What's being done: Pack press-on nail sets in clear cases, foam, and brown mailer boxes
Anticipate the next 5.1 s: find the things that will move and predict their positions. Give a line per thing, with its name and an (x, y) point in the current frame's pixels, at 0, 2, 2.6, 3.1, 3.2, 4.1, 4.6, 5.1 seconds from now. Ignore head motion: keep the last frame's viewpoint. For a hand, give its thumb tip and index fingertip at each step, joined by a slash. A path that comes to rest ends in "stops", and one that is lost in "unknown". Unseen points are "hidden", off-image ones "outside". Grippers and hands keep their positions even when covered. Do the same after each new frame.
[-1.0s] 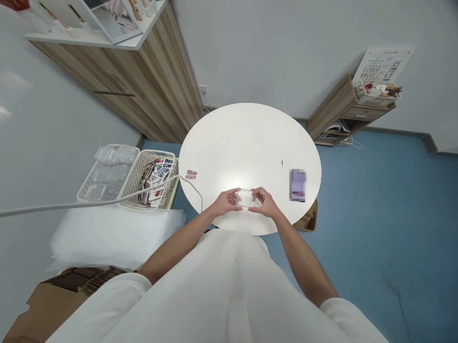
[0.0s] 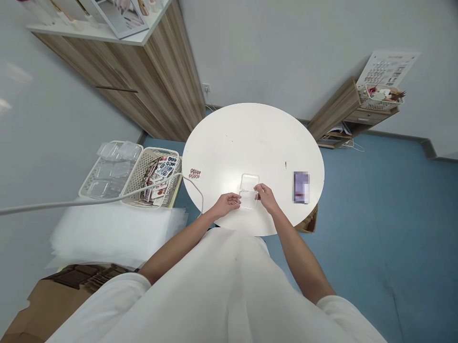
card of dark red press-on nails: (195, 173) (195, 173) (195, 173) (195, 173) (195, 173) (196, 175) (204, 180) (241, 195)
left hand: (241, 207)/(241, 199) (242, 205)/(243, 198) (240, 205)/(238, 196) (207, 194)/(205, 187) (200, 189)/(198, 182) (192, 181)/(196, 170) (200, 186)/(201, 173) (235, 202)/(238, 187)
right hand: (258, 185)/(256, 191) (252, 205)/(249, 202) (253, 206)/(254, 198) (234, 194)/(233, 190) (224, 191)/(223, 186) (202, 183)/(204, 172) (207, 187)/(212, 172) (244, 203)/(247, 188)

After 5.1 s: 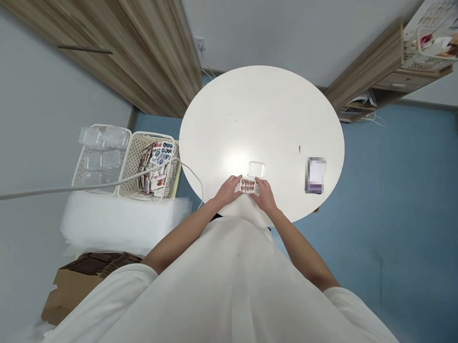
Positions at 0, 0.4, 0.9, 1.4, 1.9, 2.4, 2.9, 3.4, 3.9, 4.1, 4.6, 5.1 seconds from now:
clear plastic hinged case: (255, 173) (255, 173) (255, 173) (256, 177) (248, 187) (241, 200) (242, 207) (240, 213) (243, 210) (249, 208) (274, 207) (282, 208)
card of dark red press-on nails: (248, 186) (255, 187) (255, 186) (255, 185) (247, 194) (239, 207) (239, 215) (239, 216) (242, 212) (249, 210) (274, 209) (282, 208)
left hand: (241, 193)/(244, 177) (247, 194)/(252, 179) (246, 193)/(252, 179) (249, 192)/(245, 180) (243, 190)/(240, 190) (232, 201)/(233, 198) (231, 211)/(233, 204) (233, 209)/(235, 204) (235, 206)/(238, 201) (242, 204)/(244, 199) (263, 203)/(264, 198) (276, 212)/(270, 201)
right hand: (251, 193)/(254, 177) (257, 196)/(259, 181) (256, 194)/(258, 180) (259, 194)/(262, 178) (254, 200)/(256, 185) (247, 215)/(252, 198) (253, 202)/(251, 194) (253, 209)/(251, 200) (260, 211)/(257, 198) (263, 212)/(262, 202) (281, 211)/(282, 201) (289, 211)/(289, 201)

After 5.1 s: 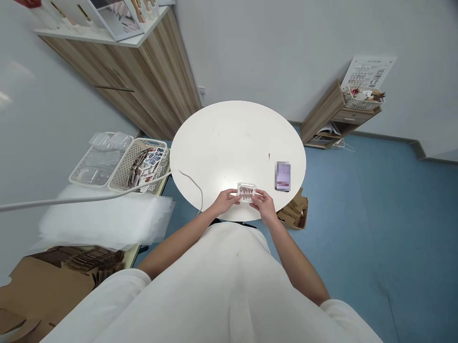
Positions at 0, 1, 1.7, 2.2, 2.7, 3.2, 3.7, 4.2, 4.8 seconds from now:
clear plastic hinged case: (246, 192) (236, 186) (188, 167) (181, 160) (181, 156) stops
card of dark red press-on nails: (246, 192) (236, 186) (187, 167) (181, 160) (180, 156) stops
left hand: (242, 197)/(240, 193) (228, 192)/(226, 184) (185, 172)/(183, 167) (179, 165)/(177, 160) (178, 162)/(176, 157) (178, 166)/(174, 158) (175, 185)/(172, 179) (146, 209)/(147, 205) (113, 236)/(115, 232)
right hand: (253, 197)/(255, 191) (242, 190)/(246, 186) (190, 172)/(196, 165) (184, 166)/(190, 159) (183, 165)/(190, 156) (179, 168)/(192, 156) (191, 183)/(195, 172) (167, 201)/(167, 198) (131, 224)/(134, 220)

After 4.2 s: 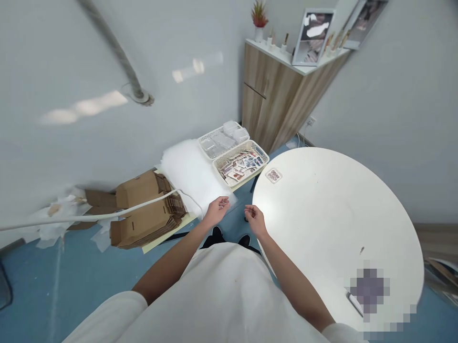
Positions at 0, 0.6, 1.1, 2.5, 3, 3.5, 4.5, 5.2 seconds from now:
white foam wrap sheet: (195, 175) (195, 175) (191, 171) (189, 170) (194, 182) (217, 188) (321, 226) (319, 231)
left hand: (229, 205)/(229, 200) (197, 203)/(198, 199) (202, 183)/(203, 183) (195, 181)/(197, 180) (194, 190)/(192, 186) (217, 196)/(211, 189) (319, 215)/(314, 195) (299, 242)/(294, 238)
right hand: (246, 212)/(245, 208) (210, 204)/(212, 200) (203, 185)/(211, 177) (200, 179)/(192, 176) (201, 183)/(193, 175) (238, 198)/(229, 185) (350, 253)/(368, 238) (345, 244)/(357, 243)

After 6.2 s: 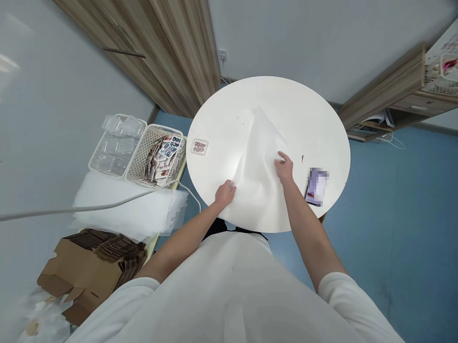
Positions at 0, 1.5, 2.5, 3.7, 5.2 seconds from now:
clear plastic hinged case: (200, 147) (200, 147) (204, 149) (254, 188) (251, 196)
card of dark red press-on nails: (200, 147) (200, 147) (201, 149) (254, 190) (249, 201)
white foam wrap sheet: (255, 171) (258, 164) (261, 159) (261, 159) (258, 172)
left hand: (235, 188)/(233, 186) (241, 196)/(243, 182) (195, 158)/(198, 148) (243, 202)/(249, 188) (227, 209)/(231, 211)
right hand: (277, 160)/(280, 152) (263, 196)/(265, 184) unknown

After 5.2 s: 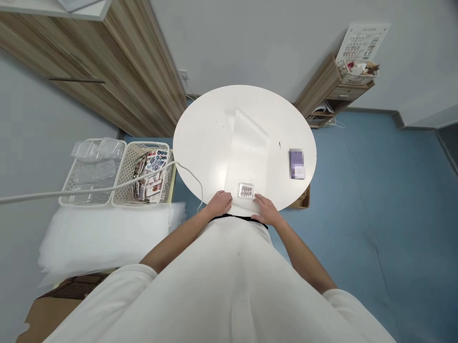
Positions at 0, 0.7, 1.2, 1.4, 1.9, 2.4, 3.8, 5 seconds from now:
white foam wrap sheet: (247, 164) (248, 156) (248, 154) (248, 156) (241, 158) (242, 161) (242, 164) (236, 168)
left hand: (229, 203)/(233, 205) (231, 183)/(230, 183) (234, 184)/(242, 184) (239, 192)/(244, 184) (239, 202)/(239, 196) (232, 187)/(234, 185) (238, 196)/(240, 187) (223, 184)/(223, 180)
right hand: (253, 213)/(253, 204) (260, 187)/(259, 190) (257, 188)/(251, 187) (253, 192)/(250, 187) (248, 202)/(247, 196) (249, 186)/(246, 184) (247, 198)/(246, 188) (254, 184)/(254, 180)

